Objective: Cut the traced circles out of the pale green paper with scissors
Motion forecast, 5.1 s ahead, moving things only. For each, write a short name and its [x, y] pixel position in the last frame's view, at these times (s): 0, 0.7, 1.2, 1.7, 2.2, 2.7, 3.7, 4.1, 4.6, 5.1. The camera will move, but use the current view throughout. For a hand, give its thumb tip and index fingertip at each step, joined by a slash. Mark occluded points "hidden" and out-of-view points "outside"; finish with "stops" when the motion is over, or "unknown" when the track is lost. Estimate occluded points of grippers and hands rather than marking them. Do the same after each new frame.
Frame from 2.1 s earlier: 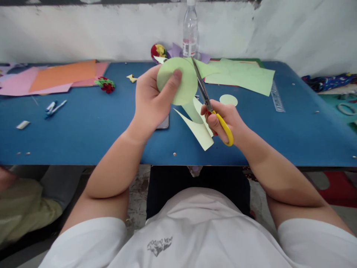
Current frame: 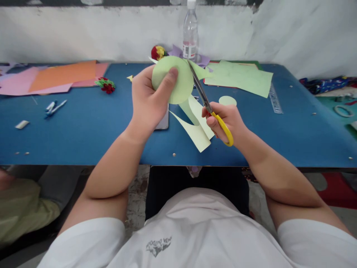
pale green paper circle: [173, 80] [173, 79] [178, 86] [179, 86] [178, 85] [176, 84] [175, 83] stops
left hand: [182, 75]/[167, 91] [181, 68]/[169, 88] [193, 75]/[178, 91] [194, 73]/[179, 92] [188, 74]/[176, 90] [188, 73]/[175, 87] [185, 73]/[175, 85] [186, 77]/[175, 86] [185, 75]/[175, 85] [187, 74]/[178, 83]

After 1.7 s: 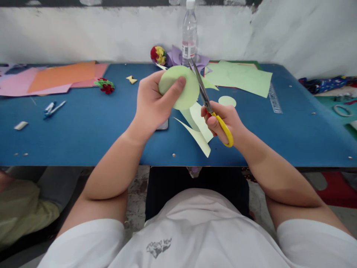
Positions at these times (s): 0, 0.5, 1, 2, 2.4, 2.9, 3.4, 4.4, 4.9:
pale green paper circle: [179, 87] [178, 86] [176, 85] [175, 84] [173, 82] [174, 83] [174, 82] [176, 86] [176, 86]
left hand: [194, 74]/[179, 93] [189, 75]/[176, 91] [189, 74]/[176, 88] [186, 74]/[175, 86] [186, 78]/[175, 87] [185, 76]/[175, 86] [187, 75]/[179, 84] [187, 72]/[174, 90] [186, 73]/[175, 86]

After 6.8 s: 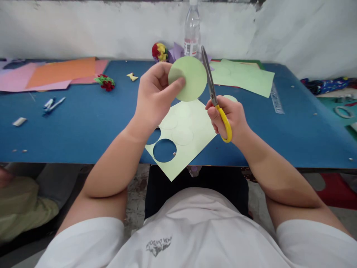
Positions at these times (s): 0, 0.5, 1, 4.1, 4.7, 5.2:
yellow-handled scissors: [215, 103] [235, 85] [254, 81] [239, 91] [236, 95] [223, 107]
pale green paper circle: [187, 78] [203, 97] [231, 95] [235, 98] stops
pale green sheet with traced circles: [182, 134] [182, 134] [182, 134] [195, 95] [182, 68] [172, 56]
left hand: [185, 80]/[180, 79] [198, 100]/[194, 89] [188, 112]/[178, 99] [189, 113]/[194, 104] [182, 81]/[174, 61] [188, 90]/[171, 46]
right hand: [201, 110]/[209, 113] [204, 97]/[218, 94] [230, 92]/[245, 87] [220, 97]/[229, 99] [228, 101]/[224, 105] [218, 117]/[210, 113]

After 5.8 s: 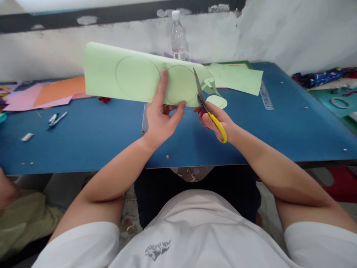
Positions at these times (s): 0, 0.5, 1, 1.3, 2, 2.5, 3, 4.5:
yellow-handled scissors: [206, 109] [206, 105] [207, 102] stops
pale green sheet with traced circles: [150, 77] [155, 86] [159, 87] [162, 86] stops
left hand: [184, 103]/[164, 67] [189, 115]/[180, 81] [189, 117]/[183, 86] [189, 117]/[184, 88] [188, 116]/[186, 90] stops
right hand: [200, 115]/[194, 114] [202, 111]/[199, 117] [204, 108]/[202, 117] [205, 108]/[203, 116] [205, 108]/[205, 116] stops

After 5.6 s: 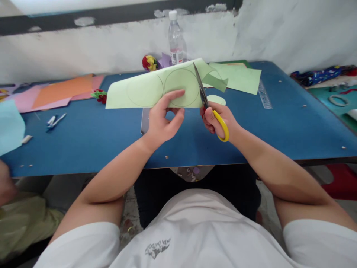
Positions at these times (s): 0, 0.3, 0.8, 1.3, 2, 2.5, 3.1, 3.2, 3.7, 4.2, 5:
pale green sheet with traced circles: [160, 86] [160, 85] [159, 86] [158, 85] [164, 83] [163, 82] [163, 82] [162, 81] [162, 81] [159, 78] [159, 76]
left hand: [184, 113]/[184, 92] [182, 111]/[183, 92] [181, 109]/[183, 93] [179, 106]/[181, 92] [174, 101]/[178, 93] [178, 100]/[175, 95] [178, 103]/[173, 85] [178, 103]/[172, 83] [176, 100]/[168, 79] [174, 100]/[166, 78] [173, 97]/[166, 77]
right hand: [203, 107]/[207, 118] [203, 106]/[208, 118] [203, 107]/[209, 118] [202, 108]/[209, 119] [198, 109]/[208, 121] [197, 110]/[207, 122] [197, 109]/[208, 122] [197, 109]/[208, 122] [194, 111]/[207, 122] stops

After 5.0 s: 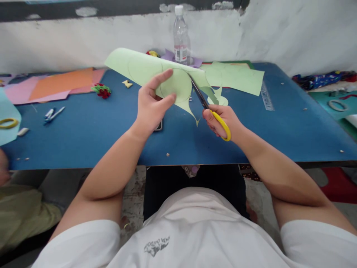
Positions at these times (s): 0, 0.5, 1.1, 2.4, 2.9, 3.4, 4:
pale green sheet with traced circles: [163, 72] [166, 75] stops
left hand: [176, 94]/[170, 73] [173, 97]/[170, 74] [180, 104]/[178, 74] [181, 105]/[181, 73] [179, 106]/[182, 71] stops
right hand: [197, 110]/[212, 122] [198, 110]/[210, 121] [203, 107]/[204, 120] [203, 110]/[208, 122] stops

